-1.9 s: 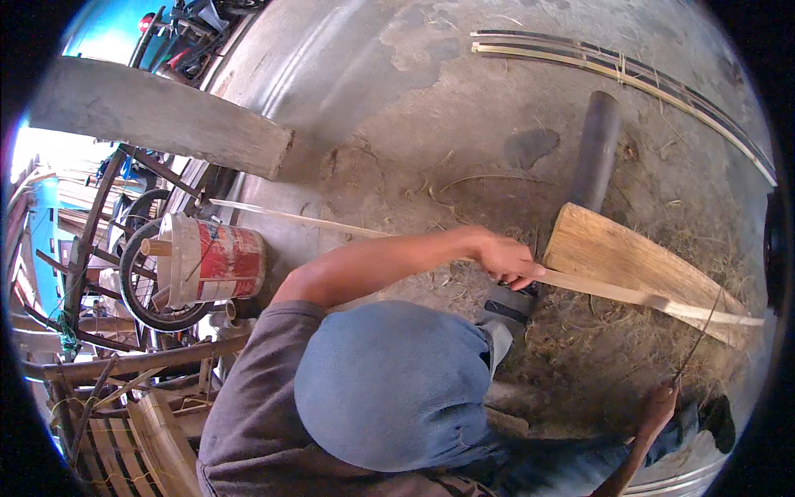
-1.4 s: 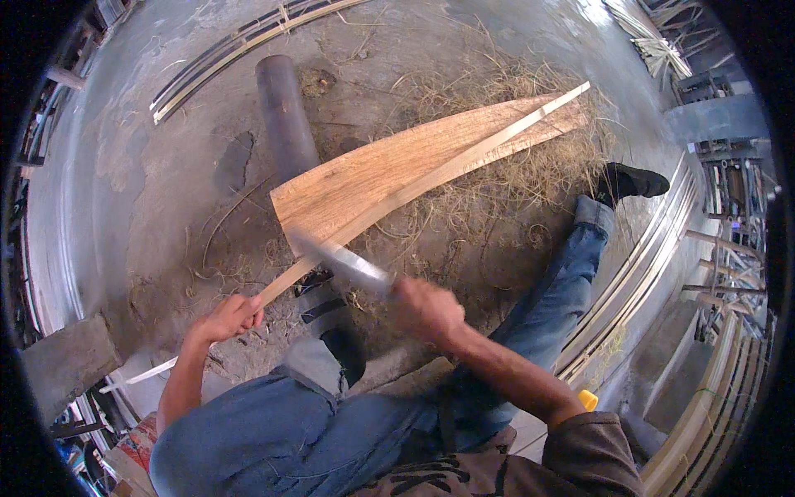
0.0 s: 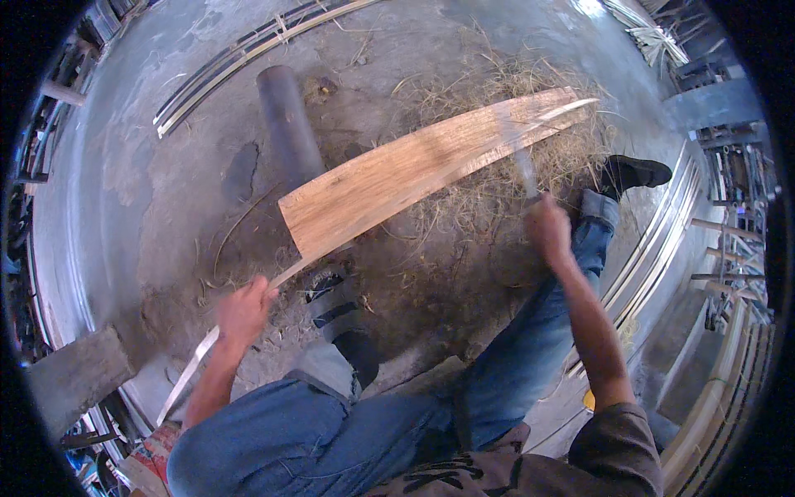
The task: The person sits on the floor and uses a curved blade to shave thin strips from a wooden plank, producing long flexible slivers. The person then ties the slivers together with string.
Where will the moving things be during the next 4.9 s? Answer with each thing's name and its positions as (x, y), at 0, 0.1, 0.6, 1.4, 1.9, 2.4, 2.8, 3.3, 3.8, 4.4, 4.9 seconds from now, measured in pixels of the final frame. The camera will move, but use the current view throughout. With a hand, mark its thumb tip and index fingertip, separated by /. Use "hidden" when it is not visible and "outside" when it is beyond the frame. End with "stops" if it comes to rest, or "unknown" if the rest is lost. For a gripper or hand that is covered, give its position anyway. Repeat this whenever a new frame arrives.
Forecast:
long thin bamboo strip: (311, 257) (307, 259) (323, 259) (327, 264) (320, 266) (320, 258) (312, 264) (321, 250) (323, 248) (315, 267) (315, 256)
long steel knife: (523, 162) (488, 158) (429, 186) (479, 173) (510, 156) (447, 191) (453, 195) (507, 166) (369, 206) (409, 204) (362, 219)
left hand: (274, 292)/(260, 291) (286, 284)/(272, 287) (298, 276)/(288, 304) (276, 305)/(265, 331) (246, 329)/(243, 354) (285, 282)/(280, 308) (262, 301)/(259, 324) (300, 278)/(285, 279) (300, 266)/(291, 287) (279, 301)/(273, 318) (285, 278)/(284, 301)
right hand: (534, 209)/(544, 203) (517, 211)/(528, 204) (444, 250)/(452, 242) (474, 238)/(480, 230) (518, 204)/(522, 201) (442, 262)/(451, 254) (505, 225)/(511, 222) (505, 222)/(515, 213) (411, 277)/(412, 269) (467, 236)/(469, 230) (401, 280)/(405, 276)

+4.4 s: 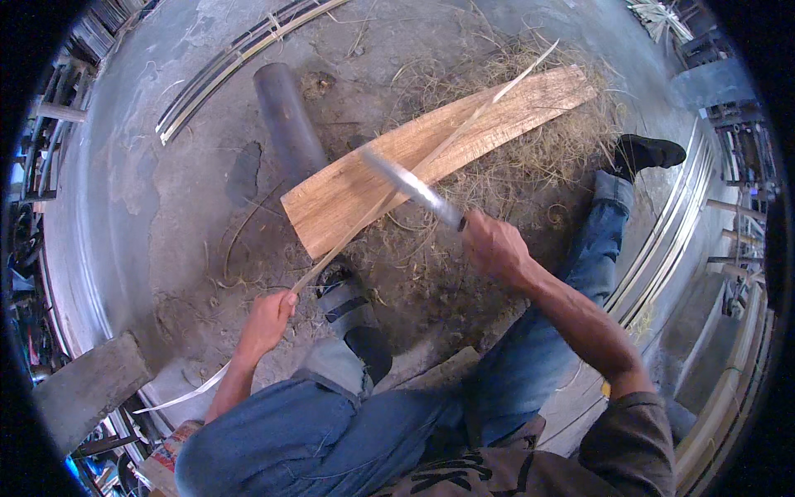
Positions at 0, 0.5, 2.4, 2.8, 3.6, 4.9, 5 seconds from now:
long thin bamboo strip: (325, 261) (325, 250) (317, 264) (311, 276) (319, 264) (317, 290) (310, 291)
long steel knife: (420, 193) (373, 210) (411, 200) (491, 154) (542, 130) (454, 164) (502, 134)
left hand: (290, 297)/(285, 314) (295, 273)/(296, 297) (279, 308)/(274, 329) (268, 324)/(266, 343) (293, 293)/(285, 296) (278, 335)/(272, 344) (273, 340)/(270, 349)
right hand: (481, 224)/(483, 218) (415, 271)/(418, 267) (453, 253)/(458, 245) (494, 222)/(502, 214) (529, 191)/(543, 177) (519, 195)/(519, 192) (542, 190)/(541, 186)

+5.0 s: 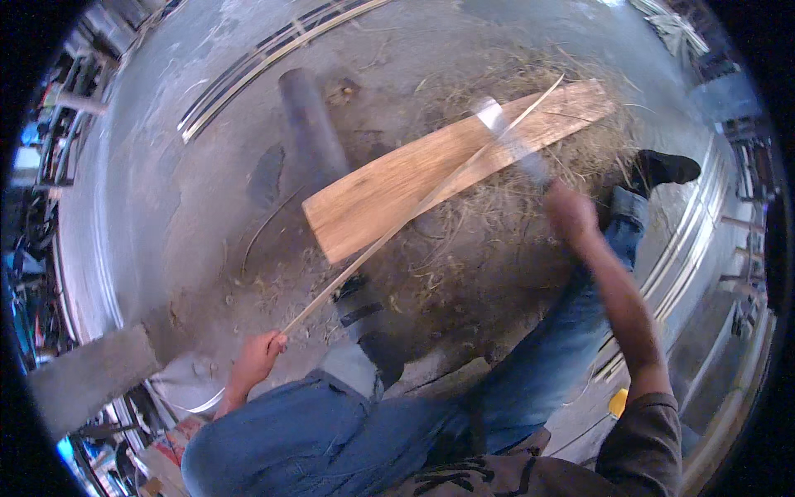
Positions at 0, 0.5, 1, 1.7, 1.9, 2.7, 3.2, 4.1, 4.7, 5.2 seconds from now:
long thin bamboo strip: (323, 297) (327, 291) (303, 289) (290, 291) (304, 275) (296, 279) (307, 270) (321, 270) (314, 286) (317, 272)
long steel knife: (518, 149) (577, 188) (589, 181) (494, 194) (369, 251) (543, 160) (314, 306) (389, 232) (557, 170) (532, 181)
left hand: (284, 342)/(280, 351) (325, 300)/(317, 317) (296, 306)/(290, 324) (273, 303)/(272, 320) (271, 296)/(268, 318) (275, 299)/(271, 299) (278, 298)/(274, 321) (302, 282)/(305, 298) (299, 296)/(291, 313) (324, 275)/(323, 277)
right hand: (556, 206)/(555, 202) (583, 201)/(592, 189) (582, 212)/(591, 200) (502, 257)/(512, 244) (412, 299)/(418, 292) (531, 220)/(540, 217) (384, 310)/(385, 303) (438, 276)/(445, 274) (533, 227)/(537, 226) (541, 215)/(544, 211)

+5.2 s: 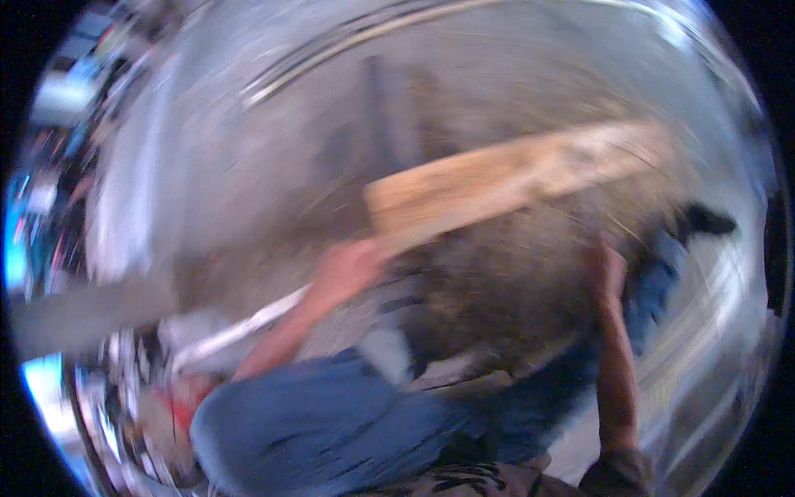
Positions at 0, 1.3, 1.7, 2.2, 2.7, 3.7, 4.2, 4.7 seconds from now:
long thin bamboo strip: (379, 252) (366, 264) (390, 256) (401, 254) (380, 278) (326, 247) (373, 246) (374, 248)
long steel knife: (593, 214) (564, 201) (558, 182) (416, 279) (490, 218) (651, 188) (542, 196) (509, 217)
left hand: (386, 256)/(382, 259) (358, 266)/(351, 276) (382, 261)/(369, 283) (383, 270)/(372, 277) (372, 288)/(363, 298) (446, 197)/(431, 225) (372, 252)/(359, 268) (370, 251)/(361, 252)
right hand: (594, 248)/(598, 245) (567, 255)/(571, 254) (569, 251)/(576, 248) (478, 310)/(485, 301) (553, 253)/(554, 249) (632, 231)/(633, 227) (554, 269)/(562, 259) (552, 262)/(557, 263)

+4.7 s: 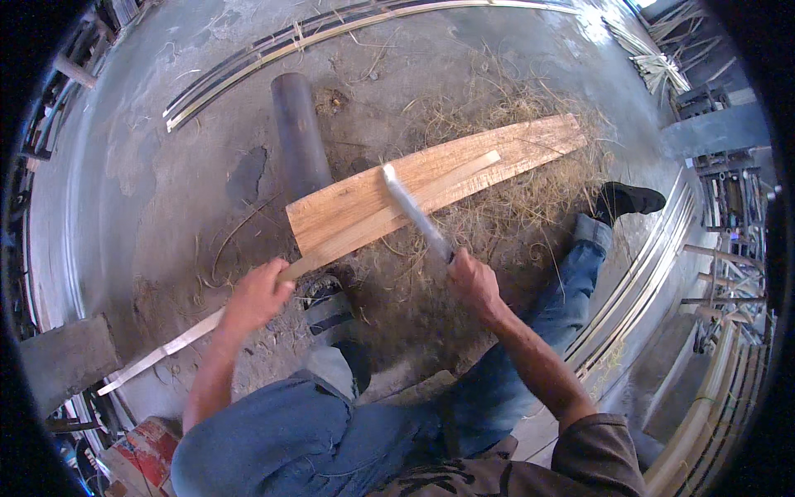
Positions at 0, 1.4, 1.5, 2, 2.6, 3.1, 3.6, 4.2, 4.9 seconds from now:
long thin bamboo strip: (292, 271) (287, 286) (288, 285) (282, 279) (291, 283) (292, 272) (281, 293) (269, 303) (286, 274)
long steel knife: (421, 220) (447, 187) (517, 172) (461, 199) (432, 211) (339, 243) (409, 200) (407, 201) (380, 251)
left hand: (288, 275)/(280, 277) (281, 291)/(272, 311) (277, 293)/(269, 315) (278, 277)/(270, 300) (293, 274)/(290, 275) (292, 276)/(279, 297) (282, 297)/(273, 313) (268, 303)/(262, 326) (291, 270)/(282, 293)
right hand: (471, 256)/(476, 255) (477, 245)/(486, 235) (499, 220)/(512, 210) (460, 264)/(468, 257) (470, 261)/(477, 253) (386, 296)/(392, 286) (431, 262)/(438, 255) (460, 237)/(467, 225) (433, 285)/(439, 280)

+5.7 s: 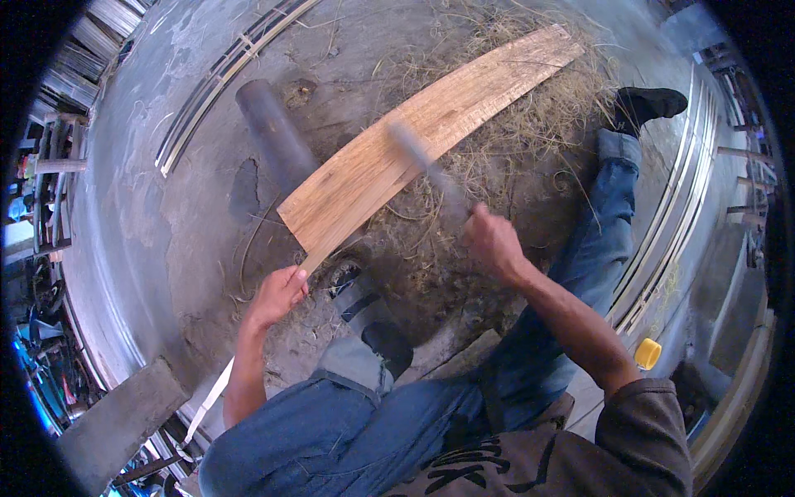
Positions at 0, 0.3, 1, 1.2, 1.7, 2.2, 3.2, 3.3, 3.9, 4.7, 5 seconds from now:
long thin bamboo strip: (302, 272) (300, 276) (308, 280) (307, 282) (307, 288) (301, 275) (310, 287) (310, 285) (298, 273) stops
long steel knife: (436, 175) (407, 203) (366, 217) (379, 215) (409, 166) (398, 212) (395, 181) (397, 177) (447, 127) (400, 175) (405, 160)
left hand: (304, 272)/(302, 293) (307, 268)/(305, 273) (313, 276)/(308, 295) (314, 278)/(309, 297) (312, 283)/(311, 303) (310, 268)/(307, 283) (312, 284)/(309, 303) (312, 284)/(309, 303) (305, 267)/(301, 266) (308, 273)/(306, 289) (301, 271)/(303, 289)
right hand: (472, 228)/(481, 216) (467, 234)/(474, 224) (415, 282)/(421, 272) (435, 258)/(442, 250) (458, 222)/(464, 207) (455, 250)/(460, 239) (438, 245)/(444, 230) (443, 237)/(449, 221) (467, 205)/(475, 185) (448, 227)/(457, 212) (446, 212)/(453, 193)

